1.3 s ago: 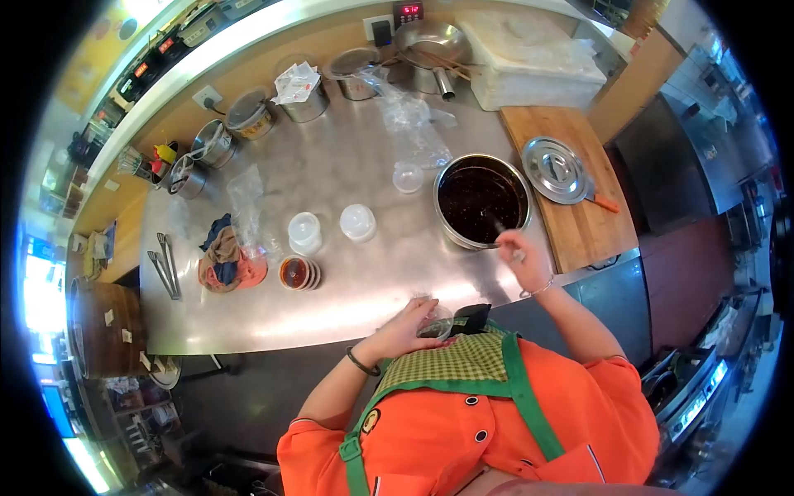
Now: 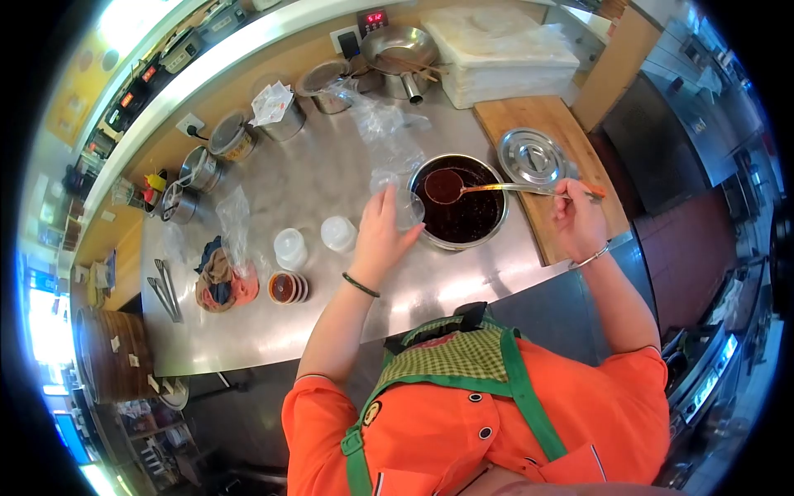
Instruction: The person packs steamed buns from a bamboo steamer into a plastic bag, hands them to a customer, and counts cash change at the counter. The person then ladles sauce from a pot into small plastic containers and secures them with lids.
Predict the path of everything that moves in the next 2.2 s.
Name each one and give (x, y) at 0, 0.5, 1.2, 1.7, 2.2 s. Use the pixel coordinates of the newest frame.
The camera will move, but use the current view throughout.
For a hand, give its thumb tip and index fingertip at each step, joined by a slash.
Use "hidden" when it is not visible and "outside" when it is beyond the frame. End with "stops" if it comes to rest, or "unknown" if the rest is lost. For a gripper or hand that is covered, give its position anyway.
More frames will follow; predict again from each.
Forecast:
long-handled metal ladle: (499, 187) (503, 186) (502, 193) (499, 223) (494, 199)
small clear plastic sauce cup: (404, 210) (434, 197) (421, 205) (401, 219) (409, 218)
left hand: (418, 226)/(391, 184) (446, 216)/(403, 165) (436, 222)/(390, 176) (418, 235)/(371, 194) (425, 235)/(381, 190)
right hand: (570, 182)/(561, 188) (574, 187)/(558, 198) (571, 227)/(558, 232) (543, 235)/(533, 241) (569, 204)/(556, 211)

